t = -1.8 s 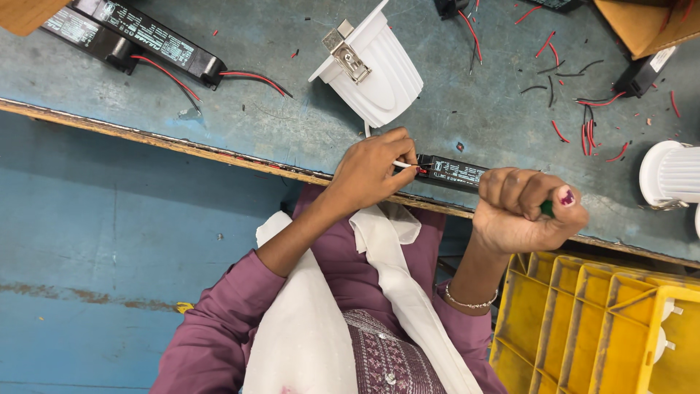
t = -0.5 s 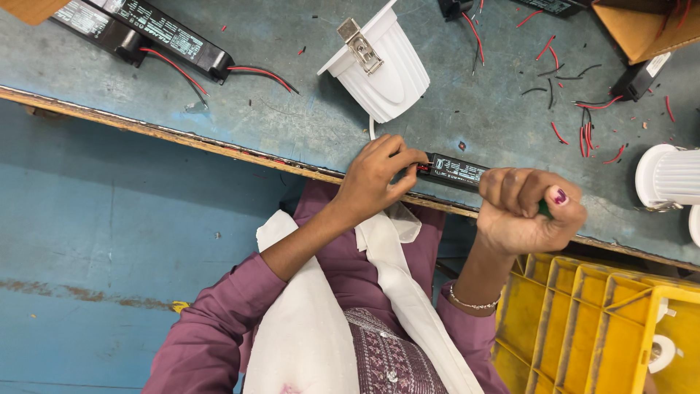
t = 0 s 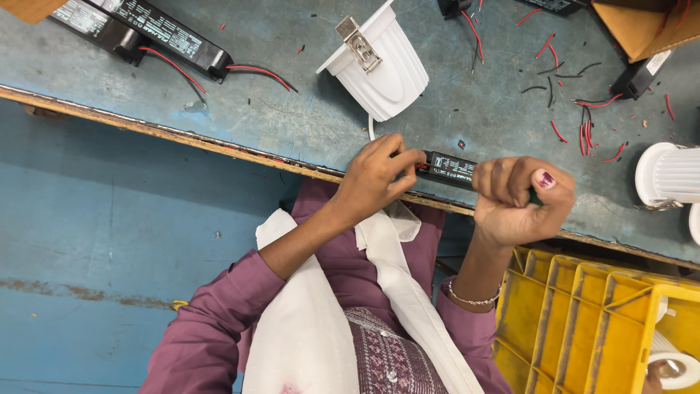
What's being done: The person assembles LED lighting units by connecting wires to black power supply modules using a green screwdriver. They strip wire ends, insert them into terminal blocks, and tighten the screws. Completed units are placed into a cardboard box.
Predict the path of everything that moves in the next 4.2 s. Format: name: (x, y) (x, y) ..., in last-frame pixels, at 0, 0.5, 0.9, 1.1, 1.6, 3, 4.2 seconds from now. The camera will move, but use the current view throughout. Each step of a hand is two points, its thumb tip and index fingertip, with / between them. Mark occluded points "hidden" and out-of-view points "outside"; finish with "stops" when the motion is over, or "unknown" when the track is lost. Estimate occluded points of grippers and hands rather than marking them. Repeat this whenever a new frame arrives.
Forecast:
green screwdriver: (533, 195) (541, 196) (543, 196) (546, 198) (545, 198) (549, 159) (494, 131)
left hand: (412, 173)/(420, 160) (412, 174)/(414, 162) (410, 173)/(412, 162) (410, 172)/(412, 161) (408, 173)/(412, 163) (398, 160)/(403, 150) outside
right hand: (547, 179)/(528, 203) (556, 177)/(531, 201) (559, 179)/(530, 203) (561, 179)/(531, 202) (558, 179)/(534, 200) (625, 173)/(584, 173) (521, 127)/(521, 130)

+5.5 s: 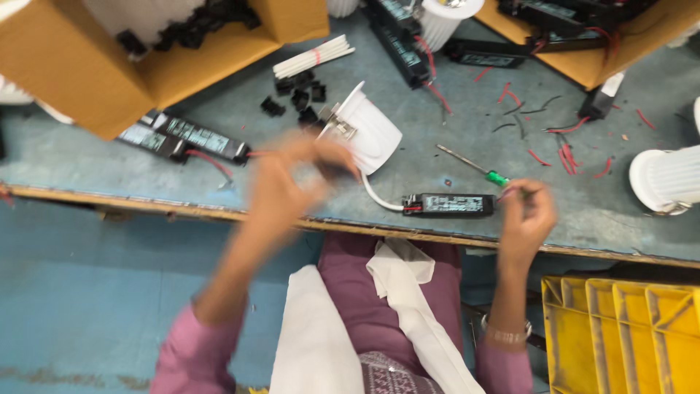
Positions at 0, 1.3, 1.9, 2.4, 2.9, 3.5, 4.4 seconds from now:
black plastic terminal cap: (331, 170) (419, 268) (442, 221) (429, 210) (426, 213) (417, 207) (418, 205)
left hand: (334, 182)/(347, 170) (415, 270)/(416, 255) (410, 230)/(409, 203) (406, 222)/(406, 215) (407, 220)/(403, 213) (433, 221)/(423, 197) (436, 221)/(422, 199)
right hand: (511, 192)/(508, 190) (431, 281)/(426, 252) (435, 240)/(440, 207) (426, 228)/(425, 196) (431, 224)/(427, 202) (425, 225)/(427, 200) (442, 219)/(461, 194)

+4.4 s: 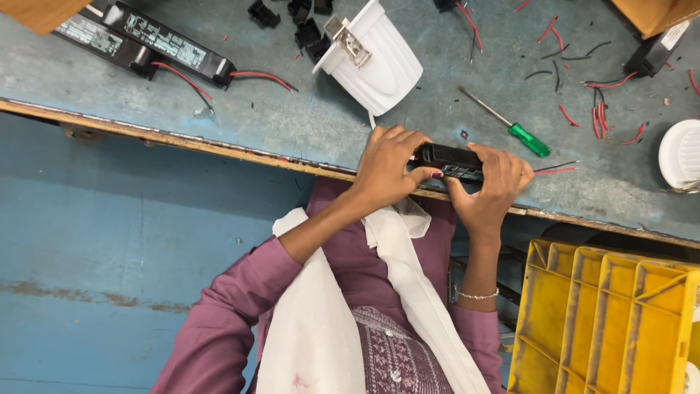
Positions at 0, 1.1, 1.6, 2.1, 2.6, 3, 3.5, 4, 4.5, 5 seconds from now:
black power supply module: (459, 163) (475, 159) (463, 165) (462, 162) (456, 157) stops
black plastic terminal cap: (422, 155) (441, 155) (427, 159) (423, 156) (421, 151) stops
left hand: (440, 175)/(428, 149) (243, 313)/(285, 246) (184, 209)/(186, 171) (147, 155)/(149, 118) (371, 255)/(384, 238) (356, 260)/(377, 226) (369, 259)/(383, 236) (340, 261)/(356, 270) (383, 259)/(398, 245) (377, 288)/(399, 273)
right hand: (445, 173)/(472, 148) (462, 183)/(483, 152) (445, 178)/(474, 153) (443, 173)/(471, 153) stops

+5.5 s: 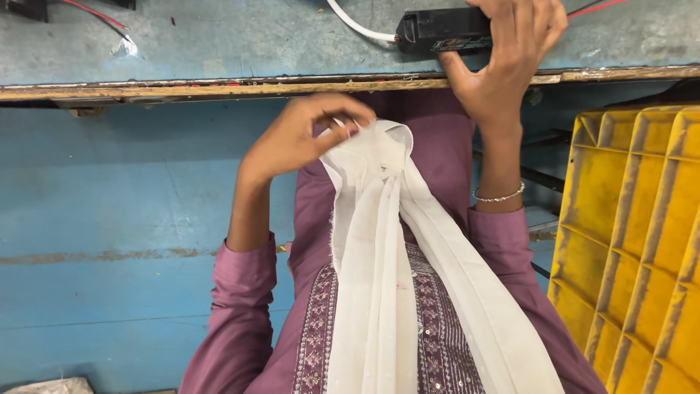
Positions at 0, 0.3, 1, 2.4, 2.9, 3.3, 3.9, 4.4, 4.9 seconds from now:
black power supply module: (459, 30) (454, 46) (454, 44) (450, 47) (451, 46) (451, 45) stops
black plastic terminal cap: (411, 32) (406, 50) (409, 50) (405, 52) (406, 51) (407, 50) (407, 48) stops
left hand: (355, 141)/(375, 124) (379, 250)/(404, 249) (420, 242)/(422, 258) (305, 183)/(320, 158) (410, 217)/(431, 210) (381, 171)/(407, 146) (309, 21)/outside outside/(234, 2) outside
right hand: (446, 52)/(473, 6) (440, 70)/(467, 20) (443, 67)/(472, 27) (441, 68)/(472, 26) (445, 70)/(471, 30) (441, 67)/(471, 27) (442, 64)/(467, 19) (437, 59)/(465, 18) (445, 65)/(471, 21)

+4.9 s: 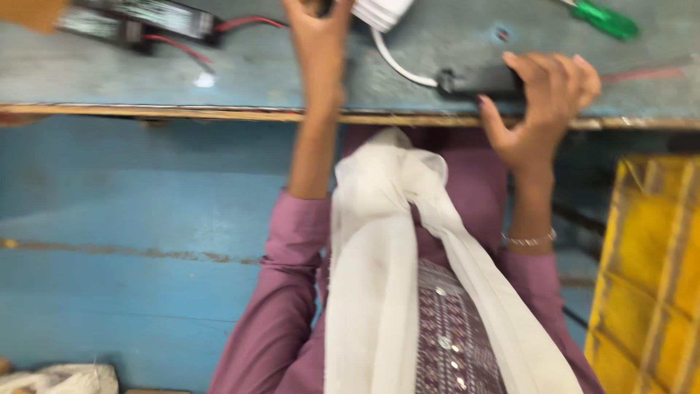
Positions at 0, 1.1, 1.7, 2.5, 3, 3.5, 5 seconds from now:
black power supply module: (492, 82) (476, 72) (479, 66) (472, 43) outside outside outside
white LED downlight: (380, 10) outside outside outside outside outside outside
black plastic terminal cap: (450, 82) (443, 64) (445, 57) (438, 32) outside outside outside
left hand: outside (353, 16)/outside (357, 4)/outside outside outside outside (343, 41)/outside
right hand: (483, 104)/(511, 66) (470, 86)/(503, 48) (472, 81)/(504, 46) (463, 55)/(497, 20) outside outside unknown

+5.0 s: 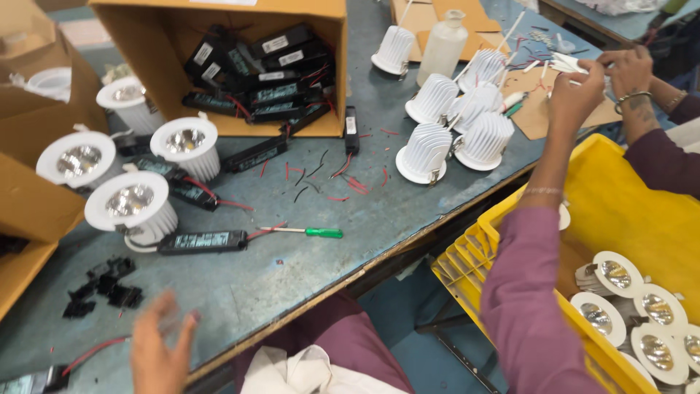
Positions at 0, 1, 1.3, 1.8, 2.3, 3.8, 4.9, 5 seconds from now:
green screwdriver: (305, 231) (310, 230) (307, 231) (311, 221) (334, 204) (348, 187) stops
black power supply module: (203, 241) (203, 241) (175, 229) (165, 222) stops
white LED downlight: (133, 206) (106, 196) stops
black plastic terminal cap: (168, 244) (141, 240) (131, 238) stops
black power supply module: (255, 154) (255, 154) (255, 154) (255, 154) (263, 150) (311, 252) stops
white LED downlight: (424, 153) (424, 153) (424, 153) (424, 153) (424, 153) (423, 157) (175, 319) (183, 309)
left hand: (195, 318)/(168, 296) (154, 225)/(88, 207) (209, 236)/(181, 218) (240, 216)/(231, 200) (254, 150)/(249, 140) (237, 315)/(220, 299) (150, 302)/(159, 290) (160, 292)/(156, 285)
right hand: (565, 62)/(585, 46) (353, 216)/(349, 213) (334, 238)/(335, 223) (333, 231)/(338, 222) (349, 214)/(355, 208) (415, 141)/(453, 127) (283, 277)/(277, 274) (282, 282)/(276, 278)

